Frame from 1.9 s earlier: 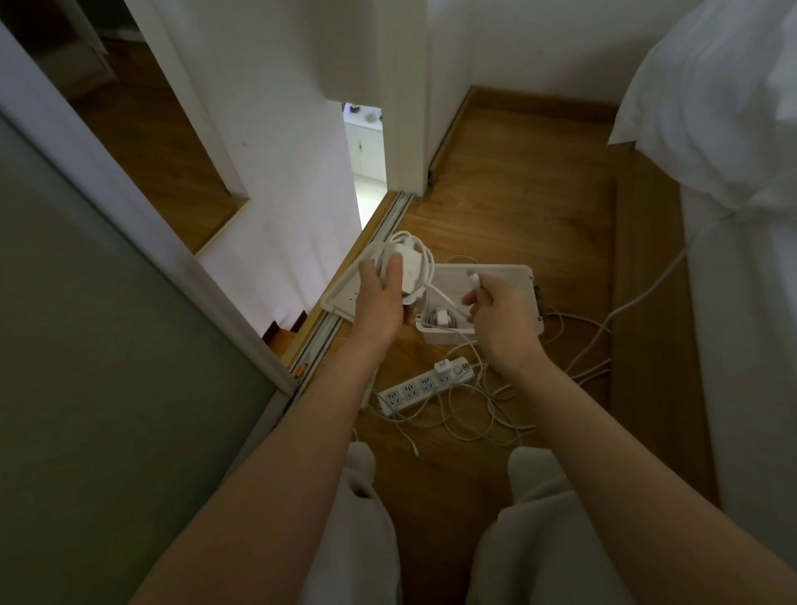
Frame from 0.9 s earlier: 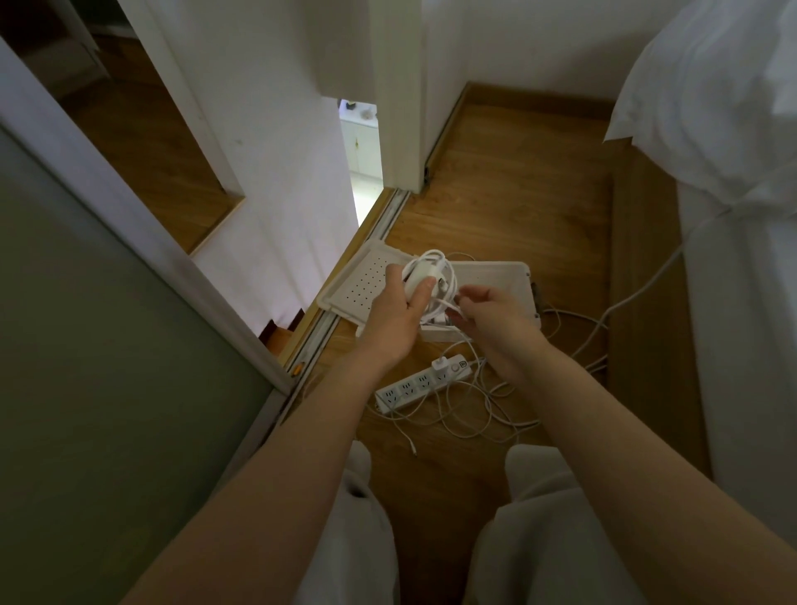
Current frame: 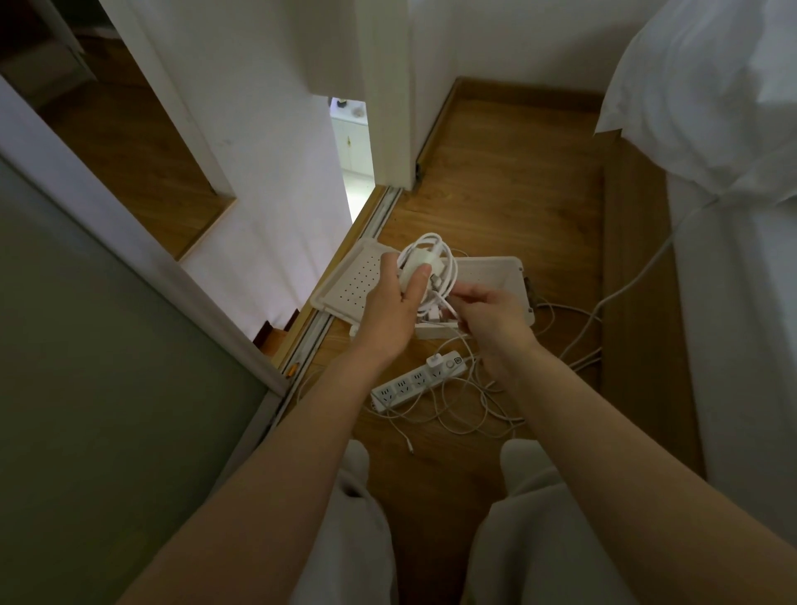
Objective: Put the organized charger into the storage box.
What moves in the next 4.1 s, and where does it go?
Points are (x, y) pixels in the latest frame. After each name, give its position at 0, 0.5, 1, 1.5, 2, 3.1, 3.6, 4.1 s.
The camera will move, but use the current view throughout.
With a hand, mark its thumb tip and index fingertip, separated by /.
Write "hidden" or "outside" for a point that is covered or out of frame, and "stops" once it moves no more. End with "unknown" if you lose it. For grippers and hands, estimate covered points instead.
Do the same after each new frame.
white charger with coiled white cable: (426, 268) (429, 277) (429, 282) (415, 270) (412, 271) (464, 276) (483, 288) (462, 317)
left hand: (427, 263)/(420, 256) (431, 270)/(426, 266) (437, 278)/(424, 268) (412, 258)/(409, 269) (421, 269)/(408, 247) (451, 299)/(436, 291) (420, 321)/(432, 313) (424, 324)/(433, 320)
right hand: (446, 297)/(435, 287) (452, 278)/(441, 273) (460, 274)/(458, 260) (481, 249)/(476, 232) (461, 277)/(459, 277) (451, 276)/(452, 285) (473, 286)/(492, 295) (459, 320)/(474, 313)

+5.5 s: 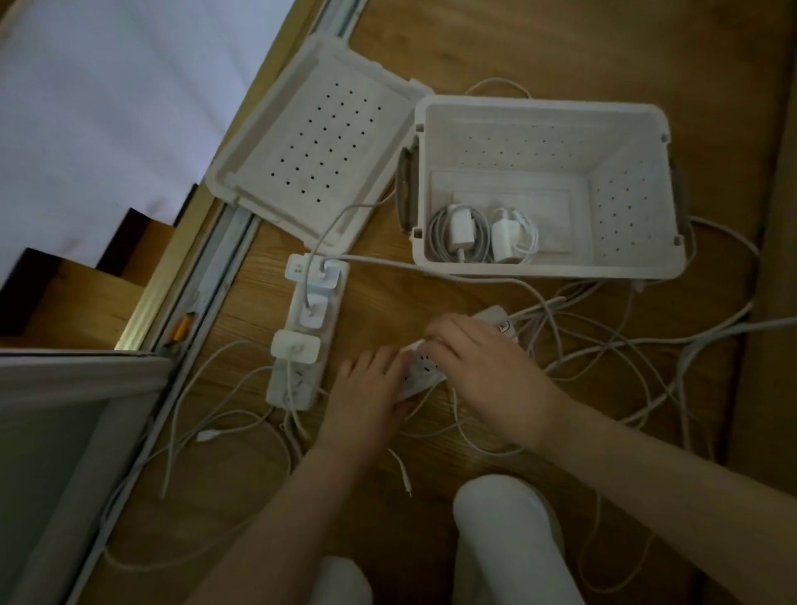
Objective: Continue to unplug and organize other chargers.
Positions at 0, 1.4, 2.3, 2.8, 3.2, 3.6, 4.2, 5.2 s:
left hand: (409, 399)/(414, 351) (402, 394)/(404, 333) unknown
right hand: (453, 361)/(429, 347) (473, 360)/(445, 320) unknown

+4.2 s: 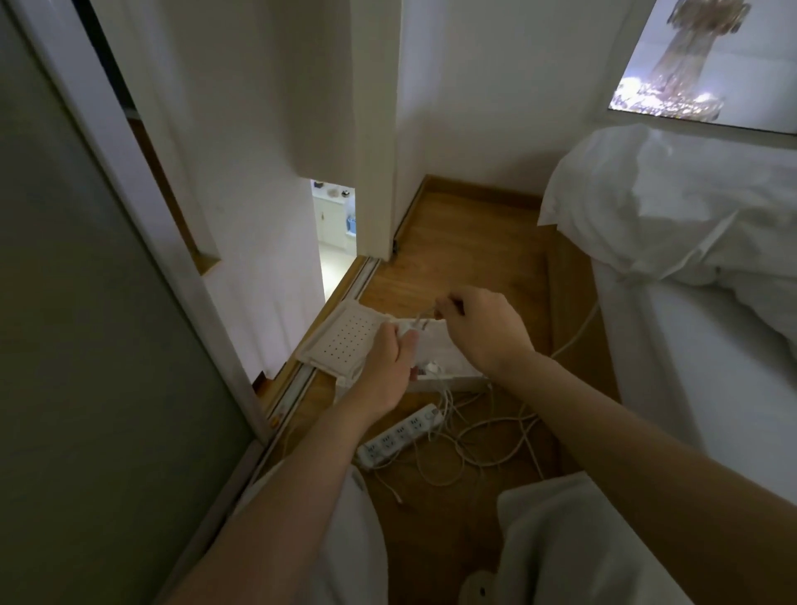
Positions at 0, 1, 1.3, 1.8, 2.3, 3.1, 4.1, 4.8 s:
white charger with long grey cable: (406, 337) (404, 358) (423, 385) (402, 364) (413, 347) (410, 388) (396, 334) (396, 349)
left hand: (411, 323)/(413, 334) (403, 334)/(424, 350) (435, 359)/(433, 373) (410, 359)/(396, 360) (402, 324)/(419, 340) (431, 365)/(421, 382) (393, 314)/(392, 326) (403, 320)/(418, 339)
right hand: (440, 293)/(439, 316) (431, 394)/(439, 411) (441, 373)/(443, 387) (446, 372)/(447, 385) (415, 410)/(395, 382) (429, 385)/(438, 390) (410, 386)/(410, 397) (430, 378)/(434, 394)

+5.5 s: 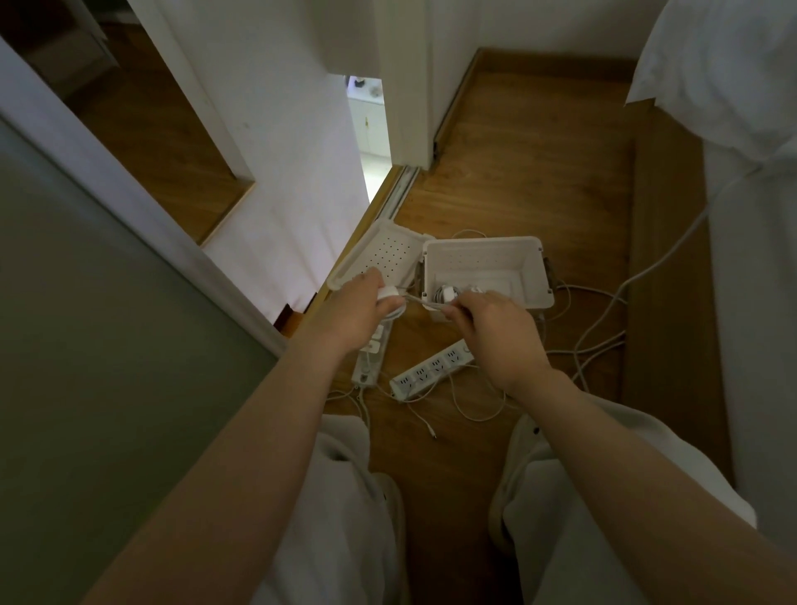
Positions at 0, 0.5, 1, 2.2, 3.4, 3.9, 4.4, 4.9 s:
white charger with long grey cable: (387, 299) (402, 267) (421, 275) (439, 295) (414, 299) (418, 265) (418, 267) (415, 301)
left hand: (402, 294)/(389, 290) (391, 241)/(394, 257) (417, 243)/(440, 263) (446, 266)/(450, 281) (426, 279)/(425, 284) (411, 243)/(408, 253) (397, 226)/(434, 247) (422, 276)/(416, 289)
right hand: (444, 302)/(450, 309) (416, 331)/(398, 293) (431, 322)/(437, 334) (448, 275)/(441, 273) (464, 271)/(466, 295) (413, 316)/(401, 288) (421, 320)/(442, 343) (448, 292)/(454, 299)

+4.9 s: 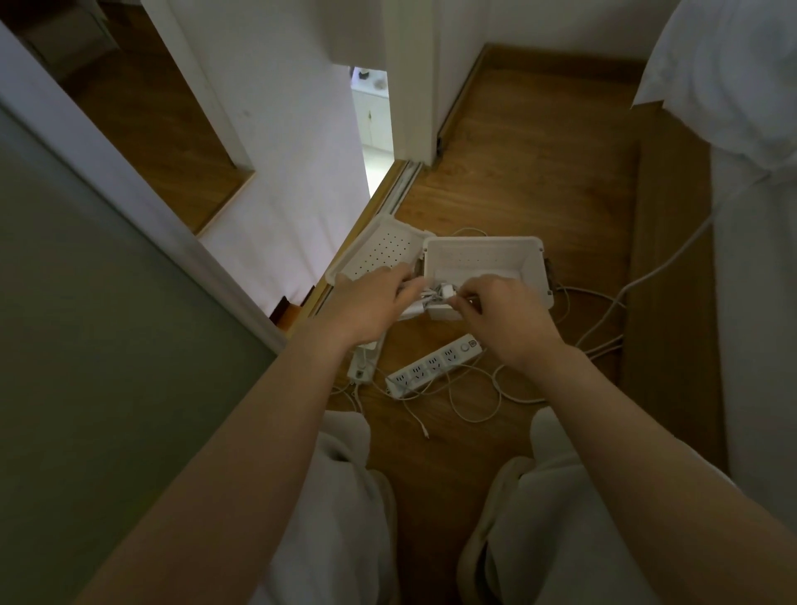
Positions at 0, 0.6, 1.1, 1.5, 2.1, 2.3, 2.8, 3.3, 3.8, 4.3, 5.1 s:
white charger with long grey cable: (415, 299) (432, 279) (424, 250) (425, 241) (396, 240) (402, 242) (408, 246) (437, 308) (443, 273) (440, 266) (430, 285)
left hand: (423, 274)/(416, 287) (429, 260)/(415, 264) (433, 248)/(420, 238) (437, 240)/(416, 227) (378, 220)/(371, 236) (375, 216)/(405, 238) (382, 215)/(421, 229) (454, 273)/(445, 296) (449, 269)/(437, 265) (416, 234)/(454, 260) (430, 227)/(439, 267)
right hand: (449, 291)/(454, 299) (453, 290)/(441, 302) (465, 259)/(455, 275) (470, 274)/(457, 294) (432, 293)/(424, 315) (415, 306)/(399, 316) (438, 320)/(462, 354) (486, 279)/(507, 279) (500, 265)/(494, 285) (445, 309)/(429, 312) (481, 290)/(477, 310)

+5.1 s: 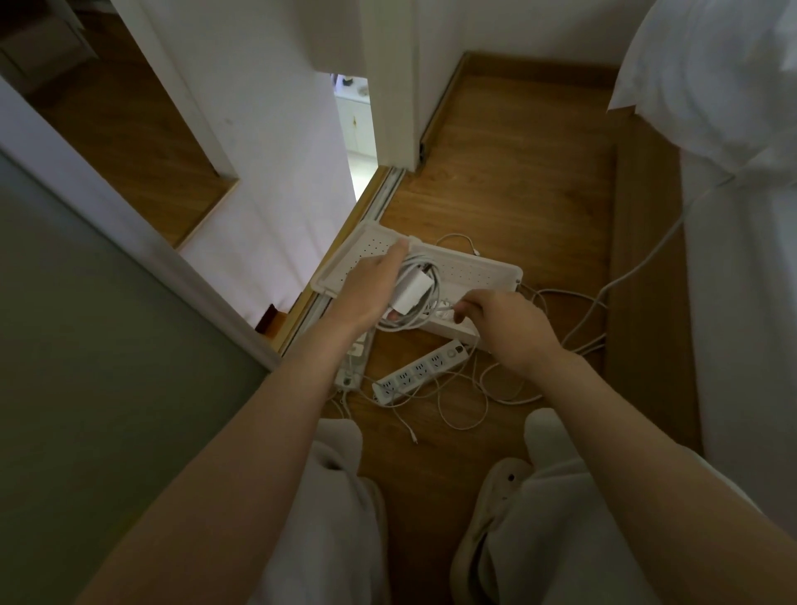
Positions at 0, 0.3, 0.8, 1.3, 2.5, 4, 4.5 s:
white charger with long grey cable: (410, 292) (420, 289) (424, 286) (409, 266) (424, 280) (442, 273) (427, 265)
left hand: (407, 234)/(419, 274) (426, 268)/(418, 282) (419, 263)/(410, 277) (371, 241)/(415, 255) (408, 240)/(435, 269) (448, 251)/(444, 256) (424, 244)/(436, 255)
right hand: (460, 295)/(457, 315) (466, 276)/(462, 294) (432, 326)/(414, 304) (426, 333)/(403, 329) (445, 281)/(435, 307) (481, 296)/(468, 285) (460, 296)/(453, 292)

